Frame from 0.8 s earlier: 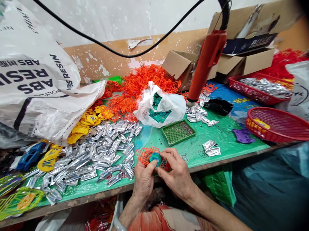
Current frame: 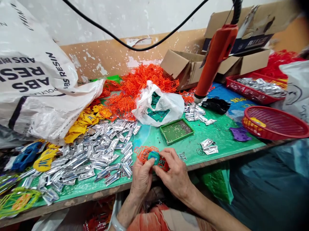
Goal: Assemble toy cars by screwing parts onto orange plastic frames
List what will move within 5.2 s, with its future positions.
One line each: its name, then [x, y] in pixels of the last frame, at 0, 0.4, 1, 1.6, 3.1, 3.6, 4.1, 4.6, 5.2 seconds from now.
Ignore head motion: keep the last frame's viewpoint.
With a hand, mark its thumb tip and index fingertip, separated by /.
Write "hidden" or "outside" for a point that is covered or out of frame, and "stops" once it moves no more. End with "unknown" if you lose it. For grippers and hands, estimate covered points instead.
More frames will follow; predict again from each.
orange plastic car frame: [146, 155] [148, 154] [149, 153] [148, 154] [146, 154] [154, 159] [161, 162] [162, 162] [164, 161]
teal plastic car part: [154, 157] [154, 158] [155, 157] [154, 158] [152, 159] [155, 157] [162, 160] [162, 159] [165, 158]
orange electric screwdriver: [214, 62] [214, 62] [214, 62] [214, 62] [214, 62] [214, 62] [211, 61] [198, 71] [196, 94]
left hand: [155, 157]/[153, 150] [155, 158]/[153, 150] [154, 156]/[152, 149] [156, 160]/[155, 150] [155, 158]/[152, 150] [159, 157]/[155, 149] [166, 160]/[163, 151] [165, 158]/[164, 153] [167, 158]/[166, 152]
right hand: [157, 164]/[157, 155] [155, 164]/[156, 153] [157, 164]/[154, 155] [158, 164]/[156, 156] [153, 171]/[153, 157] [179, 153]/[181, 139] [192, 85]/[199, 69] [179, 91]/[179, 78] [177, 104]/[180, 97]

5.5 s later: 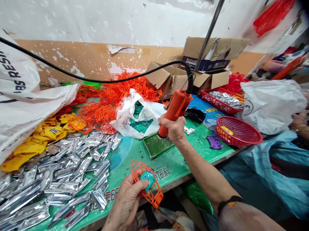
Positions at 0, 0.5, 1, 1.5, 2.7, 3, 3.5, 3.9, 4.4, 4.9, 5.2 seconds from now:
orange electric screwdriver: [174, 113] [174, 113] [173, 114] [182, 108] [166, 144] [165, 144] [172, 148] [177, 155] [197, 155] [190, 118] [183, 108]
left hand: [150, 179]/[149, 170] [150, 178]/[150, 170] [150, 178]/[148, 169] [150, 181]/[148, 170] [150, 180]/[149, 172] [150, 180]/[150, 170] [151, 184]/[152, 175] [150, 184]/[152, 174] [149, 184]/[149, 174] [143, 176]/[144, 175] [142, 181]/[141, 177]
right hand: [159, 118]/[162, 111] [159, 119]/[162, 112] [158, 120]/[162, 115] [165, 118]/[168, 112] [147, 158]/[151, 155] [144, 159]/[148, 147] [146, 164]/[149, 152] [148, 167]/[153, 144] [164, 159]/[166, 133] [169, 127]/[173, 117] [165, 117]/[168, 118]

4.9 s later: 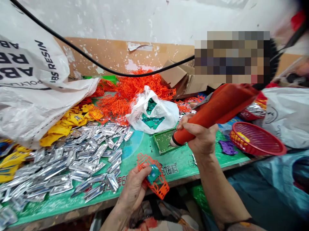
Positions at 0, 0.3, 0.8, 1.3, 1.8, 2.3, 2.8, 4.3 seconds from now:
orange plastic car frame: [153, 175] [154, 176] [153, 176] [154, 176] [153, 169] [150, 166] [150, 168] [149, 170]
teal plastic car part: [153, 173] [154, 174] [153, 174] [153, 174] [153, 168] [151, 165] stops
orange electric screwdriver: [214, 113] [202, 106] [190, 108] [188, 109] [187, 110] [187, 109] [217, 118] [205, 134]
left hand: [153, 166]/[153, 166] [152, 170]/[151, 167] [152, 167]/[150, 167] [153, 168]/[150, 168] [155, 167]/[151, 163] [156, 164]/[151, 158] [153, 166]/[151, 159] [152, 165]/[150, 160]
right hand: [185, 123]/[190, 113] [180, 114]/[182, 115] [173, 113]/[177, 113] [172, 113]/[176, 113] [171, 114]/[176, 114] [172, 113]/[176, 112] [183, 134]/[186, 121] [167, 151]/[171, 137]

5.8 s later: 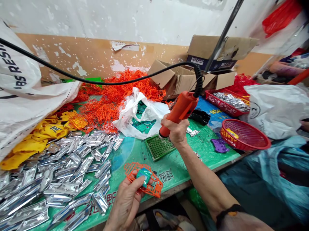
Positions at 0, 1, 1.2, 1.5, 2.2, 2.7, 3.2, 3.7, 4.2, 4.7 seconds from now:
orange plastic car frame: [144, 180] [142, 178] [143, 179] [142, 179] [142, 180] [142, 180] [142, 181] [142, 182] [141, 180] [143, 193]
teal plastic car part: [144, 176] [143, 174] [144, 174] [144, 174] [144, 174] [144, 174] [143, 174] [142, 176] [140, 178] [144, 187]
orange electric screwdriver: [178, 114] [187, 111] [200, 118] [202, 134] [194, 142] [197, 143] [197, 152] [196, 152] [171, 118] [175, 107]
left hand: [147, 176]/[142, 171] [144, 173]/[140, 169] [143, 172]/[140, 170] [143, 173]/[142, 170] [142, 173]/[142, 168] [142, 173]/[142, 168] [141, 172]/[143, 169] [141, 173]/[141, 169] [140, 183]/[136, 170] [143, 188]/[136, 168]
right hand: [162, 119]/[167, 118] [168, 118]/[172, 117] [172, 129]/[176, 118] [161, 156]/[165, 132] [155, 164]/[157, 160] [156, 168]/[156, 161] [155, 174]/[157, 157] [157, 173]/[163, 147] [151, 126]/[161, 117] [159, 114]/[166, 105]

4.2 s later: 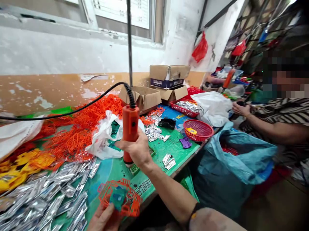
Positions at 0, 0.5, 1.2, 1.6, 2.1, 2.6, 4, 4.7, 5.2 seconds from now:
orange plastic car frame: [120, 198] [122, 210] [120, 213] [121, 211] [122, 202] [117, 203] [113, 195] [117, 194] [119, 193]
teal plastic car part: [118, 196] [123, 204] [120, 207] [122, 206] [121, 200] [118, 202] hidden hidden hidden
orange electric screwdriver: [130, 133] [134, 125] [141, 116] stops
silver plastic trim pieces: [170, 164] [170, 164] [169, 164] [166, 161] [134, 188] [127, 191] [118, 197] [120, 208] [120, 211]
left hand: [118, 200]/[114, 190] [121, 203]/[114, 188] [113, 199]/[113, 190] [113, 202]/[115, 195] [110, 201]/[113, 194] [104, 205]/[106, 201] [116, 204]/[120, 193] [121, 213]/[125, 200] [121, 214]/[127, 203]
right hand: [114, 143]/[124, 134] [120, 133]/[129, 124] [169, 158]/[167, 160] [172, 165]/[168, 168] [135, 187]/[135, 185] [126, 192]/[126, 185] [124, 199]/[125, 197] [128, 203]/[128, 203] [129, 204]/[130, 203]

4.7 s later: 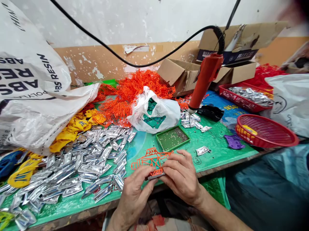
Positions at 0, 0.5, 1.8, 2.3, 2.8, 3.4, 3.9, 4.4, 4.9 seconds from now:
orange plastic car frame: [153, 162] [154, 163] [157, 170] [158, 170] [159, 172] [159, 172] [163, 173] [166, 175] [164, 176]
silver plastic trim pieces: [156, 176] [156, 178] [157, 188] hidden hidden hidden hidden hidden hidden
left hand: [155, 179]/[160, 171] [155, 180]/[162, 174] [150, 185]/[158, 183] [155, 188]/[162, 183] [151, 190]/[156, 190] [150, 187]/[158, 180] [158, 189]/[166, 186] [158, 188]/[169, 187] [158, 193]/[170, 190]
right hand: [162, 175]/[163, 175] [163, 176]/[164, 176] [163, 185]/[167, 186] [165, 183]/[165, 182] [167, 186]/[166, 183] [165, 185]/[165, 185] [168, 188]/[169, 186] [169, 193]/[172, 188] [170, 192]/[171, 192]

